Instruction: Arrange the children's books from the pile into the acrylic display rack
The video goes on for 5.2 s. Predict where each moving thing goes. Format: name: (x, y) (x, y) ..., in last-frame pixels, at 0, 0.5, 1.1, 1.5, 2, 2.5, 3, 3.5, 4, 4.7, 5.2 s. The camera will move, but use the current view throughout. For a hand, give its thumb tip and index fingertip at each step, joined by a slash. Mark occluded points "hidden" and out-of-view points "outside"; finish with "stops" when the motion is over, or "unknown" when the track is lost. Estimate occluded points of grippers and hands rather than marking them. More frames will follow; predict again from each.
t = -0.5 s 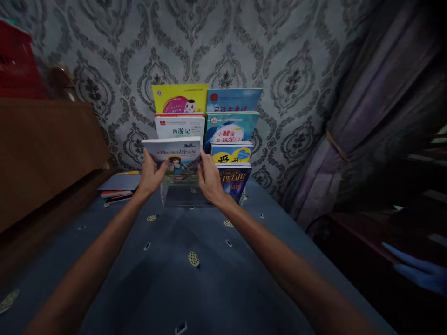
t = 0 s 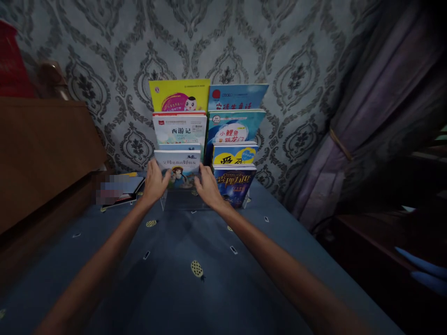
left hand: (169, 170)/(162, 161) (166, 169)/(165, 168) (164, 164)/(164, 165) (161, 161)/(162, 159) (162, 160)/(161, 158) (163, 159)/(158, 148) (167, 158)/(163, 142) (168, 156)/(164, 141) (167, 157)/(164, 141) (165, 156)/(164, 144) (138, 197)/(132, 185)
right hand: (196, 177)/(196, 159) (195, 176)/(195, 162) (192, 178)/(195, 162) (194, 176)/(193, 163) (195, 176)/(195, 161) (195, 176)/(196, 162) (196, 176)/(195, 166) (197, 176)/(197, 160) (198, 176)/(196, 159) (196, 224)/(186, 212) (197, 231)/(188, 221)

